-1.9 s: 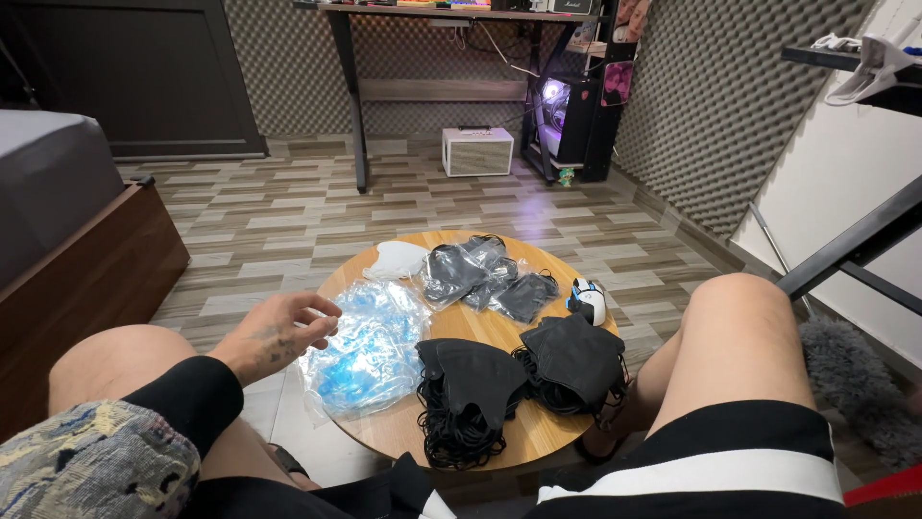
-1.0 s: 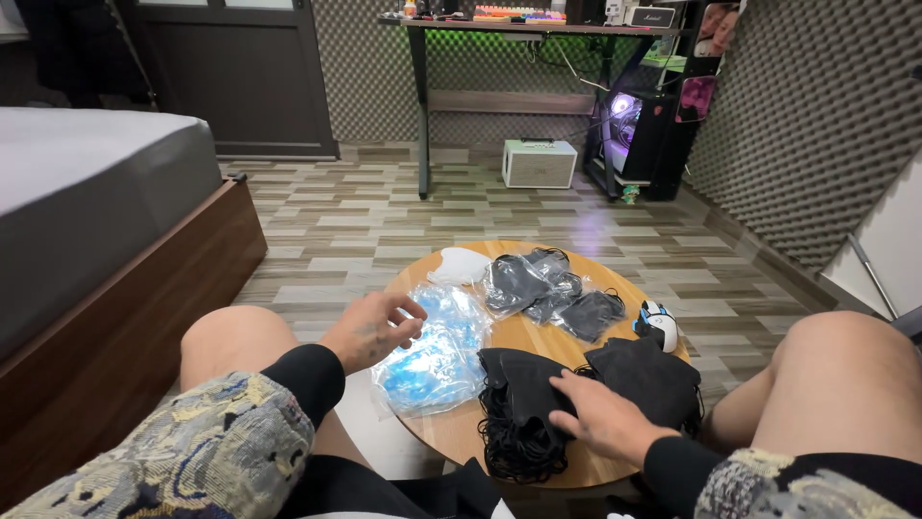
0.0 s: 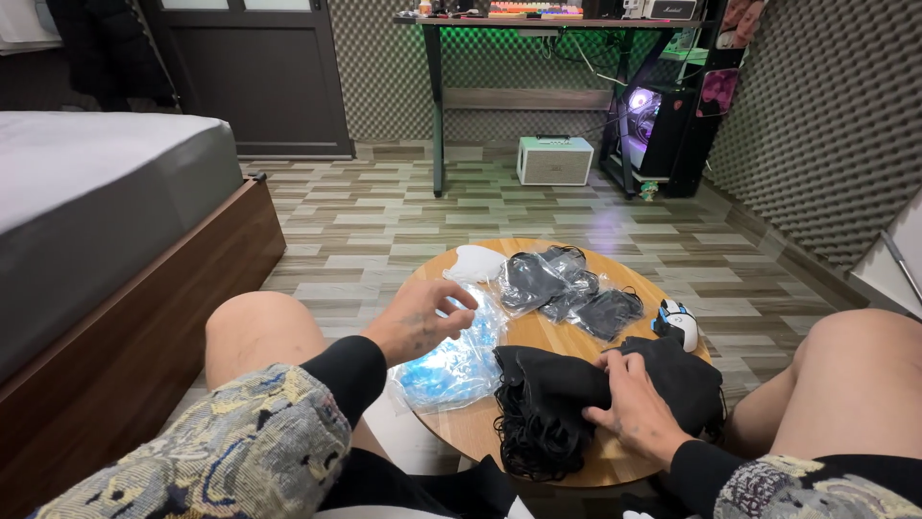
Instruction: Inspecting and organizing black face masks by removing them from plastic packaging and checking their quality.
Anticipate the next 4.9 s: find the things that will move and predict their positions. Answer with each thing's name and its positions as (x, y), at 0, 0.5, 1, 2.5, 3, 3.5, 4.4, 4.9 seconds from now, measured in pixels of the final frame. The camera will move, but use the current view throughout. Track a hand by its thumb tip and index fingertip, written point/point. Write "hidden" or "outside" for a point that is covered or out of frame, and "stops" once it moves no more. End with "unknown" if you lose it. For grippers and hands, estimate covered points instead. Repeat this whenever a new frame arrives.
black face mask: (555, 382) (572, 378) (570, 324) (528, 303) (529, 304) (528, 304) (512, 309) (493, 295)
black face mask: hidden hidden hidden (551, 385) (551, 385) (551, 385) (583, 359) (565, 339)
left hand: (473, 312)/(474, 315) (515, 345)/(515, 344) (562, 304)/(538, 304) (511, 286)/(524, 303) (512, 287)/(525, 301) (511, 288)/(524, 302) (502, 288)/(501, 302) (504, 295)/(503, 312)
right hand: (586, 413)/(597, 371) (613, 366)/(608, 362) (602, 314)/(595, 301) (563, 413)/(571, 377) (565, 416)/(572, 383) (565, 411)/(572, 387) (620, 340)/(619, 335) (596, 312)/(586, 309)

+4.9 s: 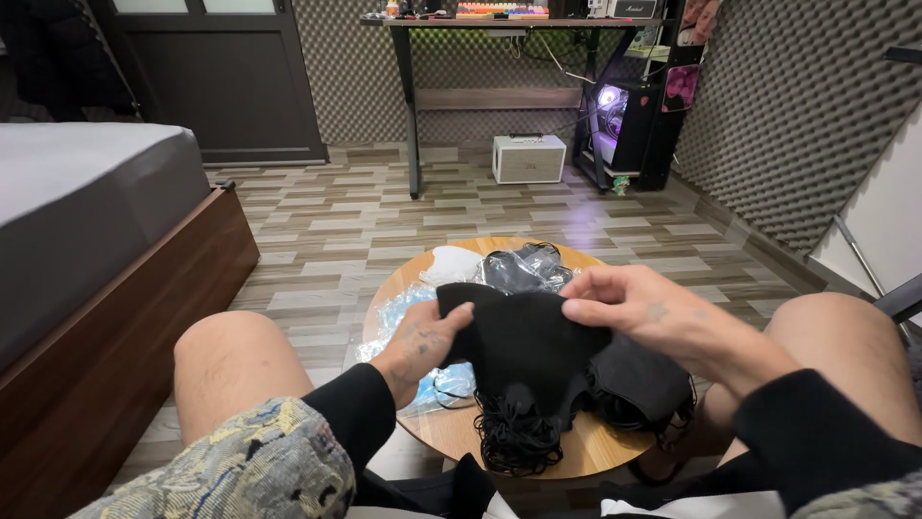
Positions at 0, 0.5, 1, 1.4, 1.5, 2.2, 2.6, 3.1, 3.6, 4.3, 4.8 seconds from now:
black face mask: (536, 339) (531, 324) (540, 312) (539, 311) (538, 315) (498, 287) (494, 284) (493, 285) (498, 289) (486, 289) (490, 271)
black face mask: hidden hidden hidden hidden hidden (529, 382) (529, 382) (529, 382) (529, 382) (584, 348) (540, 324)
left hand: (475, 298)/(475, 315) (525, 286)/(525, 309) (506, 258)/(513, 253) (498, 259)/(510, 252) (495, 257)/(508, 255) (490, 279)/(489, 291) (478, 282)/(491, 298) (475, 281)/(490, 294) (480, 286)/(488, 304) (474, 283)/(474, 290) (499, 300)/(516, 319)
right hand: (564, 311)/(555, 308) (559, 311)/(565, 303) (568, 296)/(557, 297) (564, 298)/(548, 300) (564, 300)/(547, 300) (561, 344)/(550, 341) (528, 412)/(537, 383) (533, 391)/(537, 381) (549, 403)/(556, 384) (607, 318)/(602, 320) (564, 291)/(559, 296)

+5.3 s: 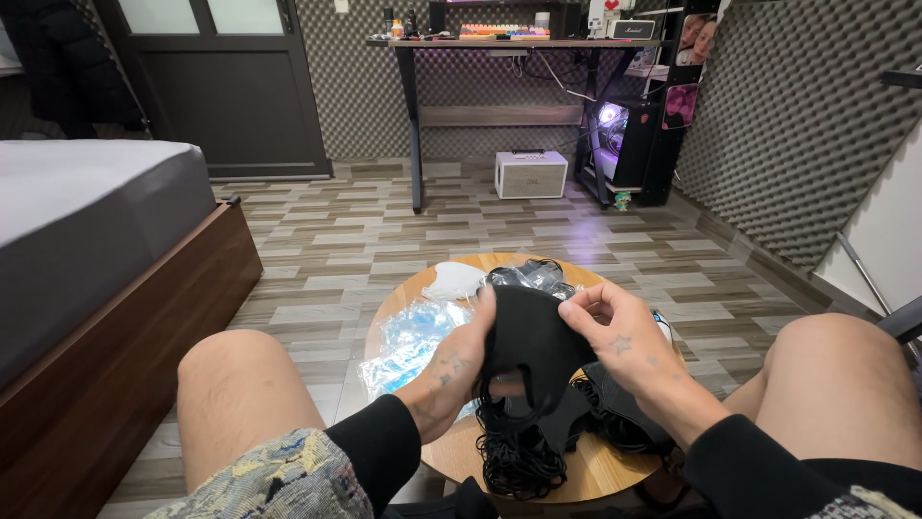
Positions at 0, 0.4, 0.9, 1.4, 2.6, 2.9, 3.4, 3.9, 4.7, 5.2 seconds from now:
black face mask: (536, 332) (535, 337) (540, 346) (537, 350) (491, 324) (492, 323) (490, 325) (477, 318) hidden hidden
black face mask: hidden hidden hidden hidden (530, 403) (530, 403) (549, 395) (579, 383) (528, 338) (537, 333)
left hand: (486, 282)/(544, 330) (516, 308)/(542, 335) (497, 280)/(509, 286) (548, 325)/(544, 349) (474, 308)/(492, 322) (474, 308)/(486, 321) (474, 309)/(492, 326) (472, 294)/(466, 311) (494, 261)/(529, 328) (498, 276)/(513, 286)
right hand: (564, 306)/(567, 316) (562, 305)/(550, 320) (561, 313)/(544, 321) (559, 298)/(542, 312) (543, 417)/(547, 391) (546, 429)/(555, 397) (564, 370)/(567, 372) (578, 347)/(584, 347) (548, 318)/(559, 313) (560, 300)/(552, 314)

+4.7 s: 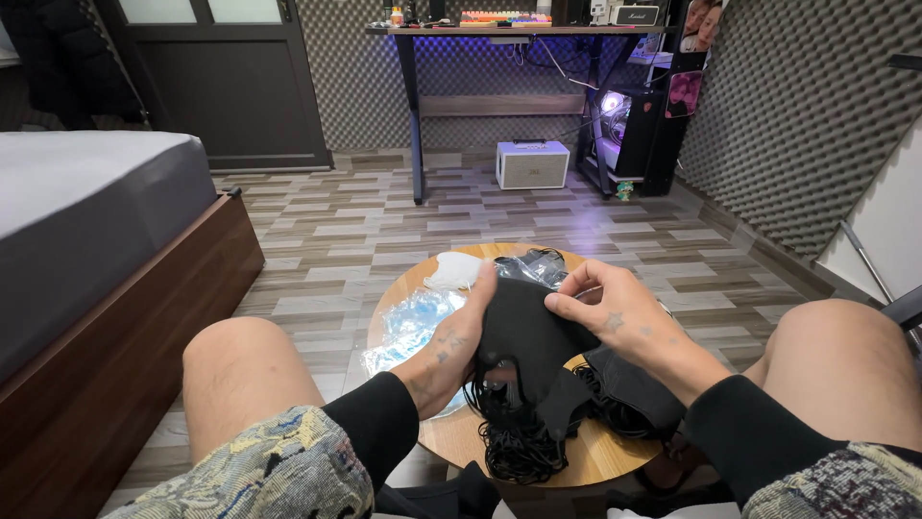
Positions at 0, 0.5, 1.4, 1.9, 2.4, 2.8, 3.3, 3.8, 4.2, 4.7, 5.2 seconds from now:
black face mask: (530, 326) (539, 321) (537, 330) (505, 304) (503, 303) (504, 304) (500, 305) (487, 307) hidden hidden hidden
black face mask: hidden hidden hidden (538, 388) (538, 388) (538, 388) (541, 389) (581, 374) (526, 324) (531, 324) (543, 321)
left hand: (496, 249)/(531, 316) (500, 264)/(515, 274) (527, 309)/(527, 335) (481, 288)/(498, 307) (480, 287)/(495, 304) (480, 289)/(497, 306) (476, 292)/(495, 309) (471, 290)/(476, 310) (507, 302)/(514, 331) (513, 253)/(532, 313) (508, 262)/(507, 270)
right hand: (550, 306)/(561, 301) (562, 288)/(554, 302) (565, 279)/(543, 294) (529, 407)/(537, 377) (524, 426)/(531, 404) (550, 421)/(552, 385) (556, 376)/(563, 379) (593, 334)/(586, 340) (557, 304)/(562, 297) (558, 306)/(565, 304) (566, 289)/(555, 303)

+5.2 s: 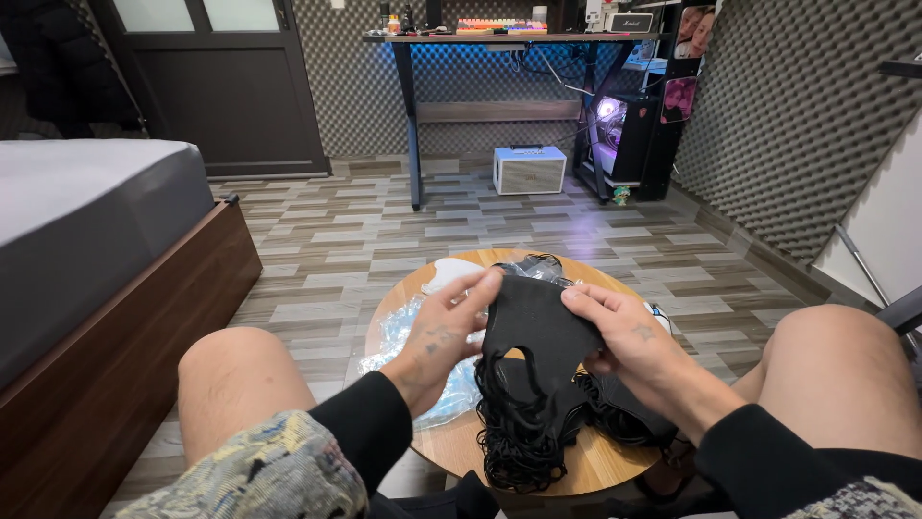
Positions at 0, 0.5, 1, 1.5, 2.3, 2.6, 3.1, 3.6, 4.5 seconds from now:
black face mask: (540, 326) (539, 329) (516, 314) (497, 304) (495, 305) (495, 306) (493, 305) (489, 307) hidden
black face mask: hidden hidden (534, 396) (534, 396) (534, 396) (534, 396) (534, 396) (552, 381) (523, 324)
left hand: (505, 267)/(504, 275) (495, 268)/(507, 273) (510, 298)/(508, 309) (478, 294)/(494, 303) (476, 295)/(491, 302) (475, 296)/(490, 300) (474, 296)/(488, 303) (478, 294)/(476, 299) (508, 287)/(517, 315)
right hand: (564, 294)/(552, 308) (559, 299)/(547, 316) (585, 285)/(558, 315) (521, 421)/(533, 396) (544, 418)/(550, 391) (544, 433)/(554, 398) (548, 433)/(564, 397) (580, 360)/(577, 358) (549, 306)/(562, 305)

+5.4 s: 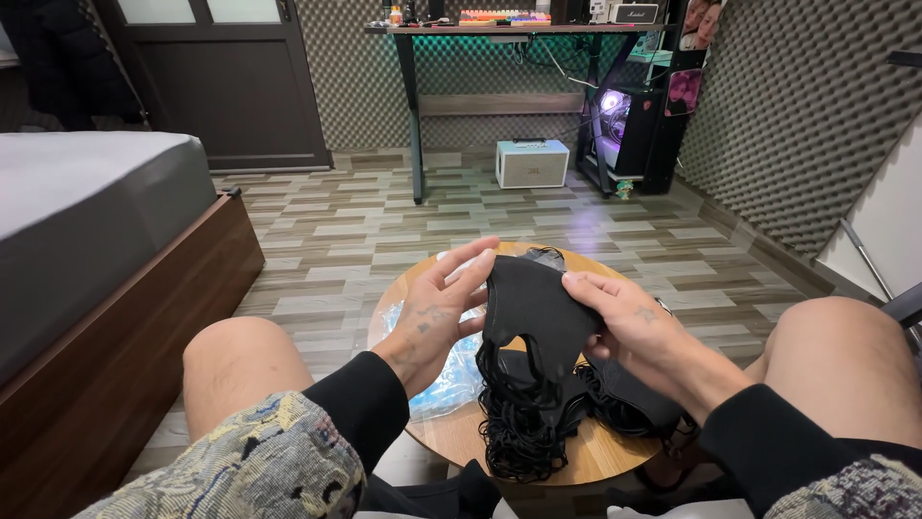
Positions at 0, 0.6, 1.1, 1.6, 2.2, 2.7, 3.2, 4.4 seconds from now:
black face mask: (537, 307) (539, 312) (500, 301) (500, 299) (498, 301) (491, 299) (482, 298) hidden
black face mask: hidden hidden (537, 388) (537, 388) (537, 388) (545, 382) (569, 384) (534, 318)
left hand: (492, 251)/(499, 242) (542, 286)/(538, 297) (485, 292)/(496, 305) (485, 292)/(495, 307) (483, 293)/(496, 302) (490, 286)/(488, 300) (481, 283)/(478, 297) (526, 286)/(535, 307)
right hand: (563, 277)/(552, 300) (560, 280)/(552, 299) (544, 380)/(547, 370) (533, 428)/(535, 407) (542, 419)/(551, 388) (561, 368)/(565, 363) (577, 342)/(573, 350) (555, 278)/(549, 299)

